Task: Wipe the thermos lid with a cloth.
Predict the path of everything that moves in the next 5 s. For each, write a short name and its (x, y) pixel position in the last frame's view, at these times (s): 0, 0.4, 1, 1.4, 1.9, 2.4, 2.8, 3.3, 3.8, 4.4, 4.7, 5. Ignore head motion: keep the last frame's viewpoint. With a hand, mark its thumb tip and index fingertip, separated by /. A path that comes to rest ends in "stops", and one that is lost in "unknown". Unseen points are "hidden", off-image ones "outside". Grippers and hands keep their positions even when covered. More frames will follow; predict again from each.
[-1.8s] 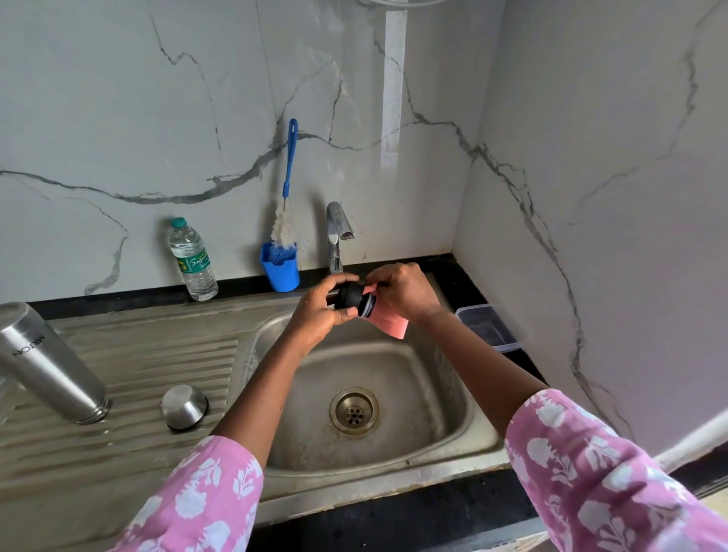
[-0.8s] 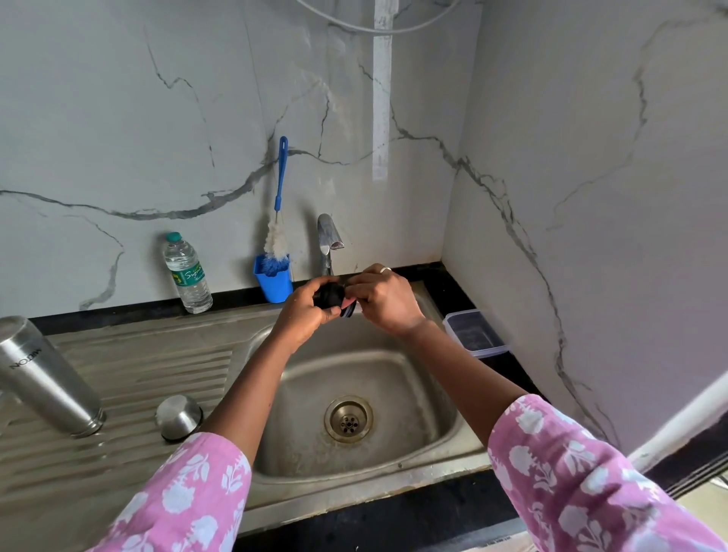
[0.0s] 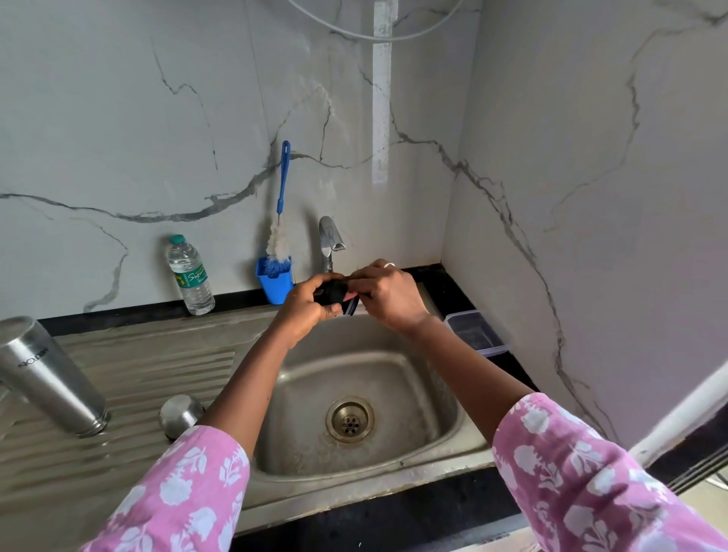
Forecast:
black thermos lid: (334, 294) (336, 299) (336, 294) (336, 294) (331, 292) (331, 294) (328, 306) (338, 315) (341, 314) (336, 309) (336, 307) (345, 311)
pink cloth: (351, 296) (372, 322) (372, 318) (374, 315) (356, 317) (370, 319) (377, 308) (339, 296) (344, 295) (338, 293) (353, 301) (359, 315)
left hand: (338, 312)/(343, 277) (338, 319)/(345, 283) (339, 313)/(344, 278) (340, 310)/(343, 278) (331, 309)/(334, 275) (335, 314)/(338, 279) (325, 315)/(327, 293) (328, 311)/(339, 309) (330, 315)/(342, 309) (325, 300)/(343, 300) (325, 304)/(344, 306) (338, 309)/(346, 304)
right hand: (362, 290)/(347, 290) (367, 288)/(352, 286) (365, 283)/(352, 281) (363, 281)/(349, 283) (366, 310)/(350, 300) (366, 312)/(348, 318) (374, 292)/(365, 285) (355, 303)/(343, 293) (358, 299)/(341, 284) (354, 307)/(340, 290) (363, 308)/(349, 295) (364, 298)/(345, 286)

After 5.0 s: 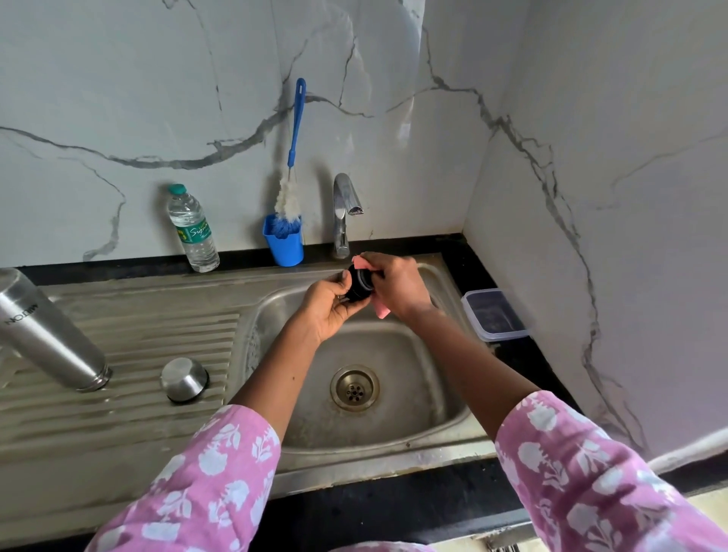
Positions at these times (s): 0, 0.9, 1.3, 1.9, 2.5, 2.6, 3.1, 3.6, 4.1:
black thermos lid: (358, 283) (351, 282) (340, 278) (340, 278) (344, 282) (335, 282) (342, 289) (338, 288) (309, 299)
pink cloth: (374, 289) (374, 301) (364, 311) (343, 269) (346, 273) (342, 280) (342, 275) (346, 278) (339, 323)
left hand: (352, 281)/(361, 276) (354, 291)/(353, 270) (349, 287)/(330, 260) (359, 293)/(344, 267) (350, 304)/(346, 266) (352, 307)/(347, 265) (348, 308)/(342, 257) (360, 312)/(353, 288) (320, 319)/(306, 284)
right hand: (381, 270)/(361, 256) (382, 278)/(360, 261) (356, 275)/(371, 294) (361, 284)/(347, 269) (365, 282)/(345, 268) (362, 286)/(342, 274) (364, 286)/(342, 267) (365, 287)/(344, 265) (355, 313)/(340, 307)

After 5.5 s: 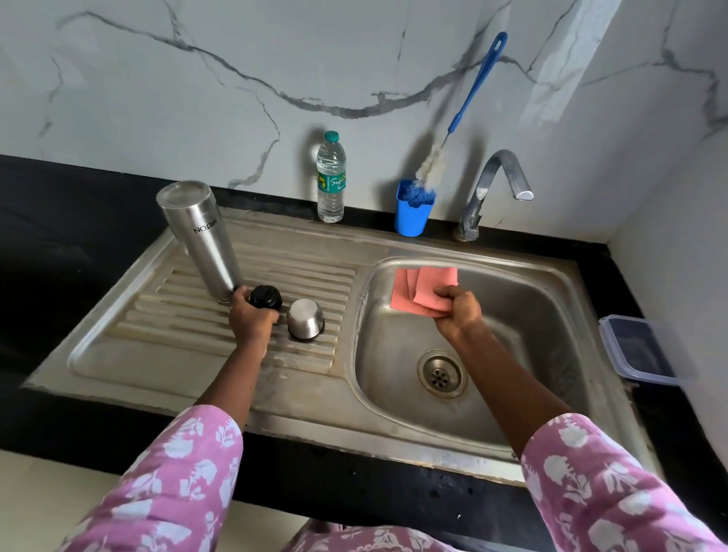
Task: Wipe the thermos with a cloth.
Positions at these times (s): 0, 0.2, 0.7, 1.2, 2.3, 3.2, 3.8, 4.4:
pink cloth: (423, 290) (422, 289) (434, 284) (436, 259) (468, 285) (478, 283) (470, 293) (461, 288)
steel thermos: (204, 242) (204, 242) (196, 233) (313, 198) (399, 279) (399, 277) (394, 293) (386, 283)
left hand: (273, 316)/(251, 291) (234, 298)/(203, 288) (239, 245)/(185, 243) (345, 201)/(306, 197) (431, 256)/(399, 279) (429, 259)/(398, 282) (417, 274)/(391, 299) (409, 267)/(388, 285)
right hand: (434, 295)/(437, 282) (432, 295)/(436, 281) (442, 280)/(444, 270) (442, 251)/(433, 229) (501, 320)/(473, 293) (498, 304)/(476, 273) (485, 310)/(468, 275) (484, 301)/(457, 274)

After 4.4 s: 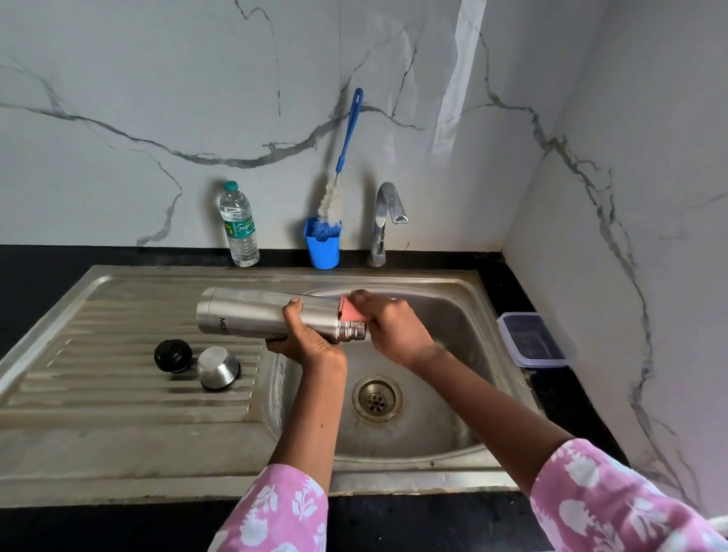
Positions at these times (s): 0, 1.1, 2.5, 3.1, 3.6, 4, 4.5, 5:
pink cloth: (351, 310) (347, 295) (364, 279) (380, 312) (358, 292) (369, 285) (382, 332) (389, 342)
steel thermos: (279, 316) (272, 295) (291, 259) (289, 267) (294, 270) (295, 272) (299, 263) (303, 260)
left hand: (301, 297)/(287, 318) (294, 276)/(278, 297) (305, 255)/(303, 260) (327, 259)/(304, 262) (318, 269)/(316, 269) (329, 253)/(321, 264) (333, 261)/(306, 256) (360, 279)/(306, 258)
right hand: (373, 318)/(347, 297) (378, 319)/(351, 294) (358, 316)/(365, 265) (379, 300)/(358, 285) (384, 312)/(360, 286) (383, 299)/(365, 270) (403, 323)/(373, 310) (398, 334)/(383, 334)

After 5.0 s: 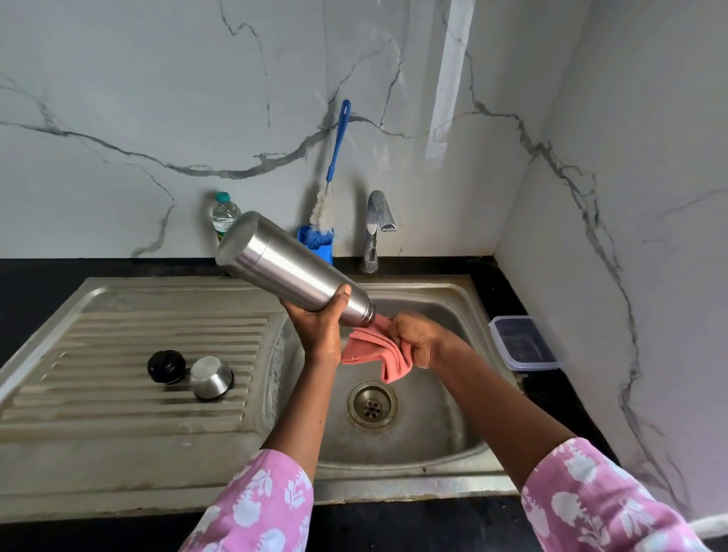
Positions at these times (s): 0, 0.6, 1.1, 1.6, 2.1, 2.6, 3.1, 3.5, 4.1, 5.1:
pink cloth: (380, 349) (366, 299) (372, 321) (364, 325) (377, 314) (409, 303) (342, 228) (340, 244) (337, 248) (364, 357)
steel thermos: (292, 271) (286, 288) (279, 301) (278, 306) (296, 302) (318, 305) (350, 314) (349, 314) (351, 311) (300, 310)
left hand: (349, 288)/(295, 269) (325, 282)/(295, 289) (313, 286)/(290, 303) (314, 290)/(293, 308) (325, 292)/(306, 299) (309, 289)/(328, 295) (352, 297)/(372, 311) (342, 292)/(376, 309) (337, 287)/(373, 300) (285, 293)/(314, 298)
right hand: (389, 342)/(373, 342) (384, 324)/(374, 303) (391, 320)/(376, 305) (386, 325)/(369, 310) (389, 328)/(374, 304) (424, 309)/(418, 297) (359, 243)/(347, 222) (341, 259)/(334, 226) (328, 254)/(334, 221) (368, 368)/(339, 343)

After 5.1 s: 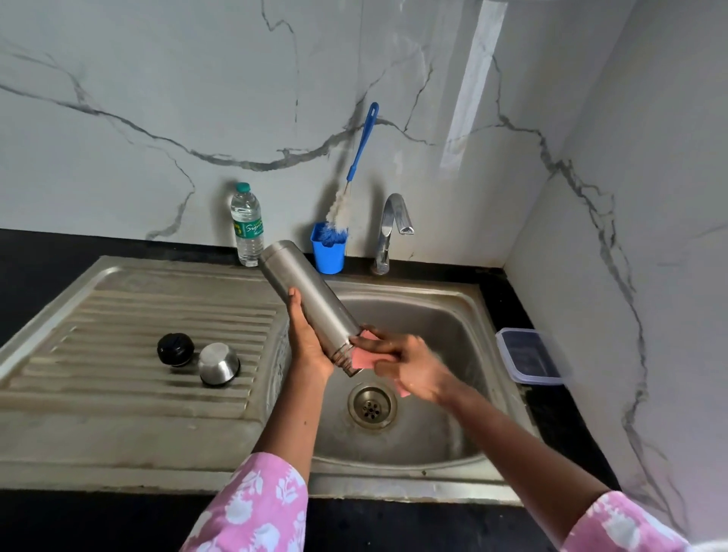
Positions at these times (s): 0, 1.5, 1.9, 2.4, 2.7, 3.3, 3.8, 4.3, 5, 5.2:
pink cloth: (373, 356) (374, 276) (362, 329) (402, 369) (408, 295) (360, 291) (371, 362) (387, 272) (376, 327) (391, 359)
steel thermos: (312, 305) (374, 338) (328, 311) (330, 319) (353, 326) (351, 328) (317, 323) (357, 326) (338, 298) (337, 299)
left hand: (300, 286)/(325, 294) (371, 305)/(391, 318) (321, 285)/(350, 298) (320, 293)/(344, 305) (342, 294)/(367, 311) (346, 302)/(366, 311) (311, 296)/(326, 309) (355, 305)/(371, 318) (342, 272)/(348, 293) (338, 276)/(342, 291)
right hand: (376, 367)/(349, 340) (366, 274)/(365, 265) (363, 332)/(351, 315) (400, 371)/(378, 358) (406, 283)/(391, 283) (350, 284)/(349, 269) (367, 371)/(353, 345) (378, 267)/(376, 250) (367, 330)/(359, 316) (381, 363)/(370, 346)

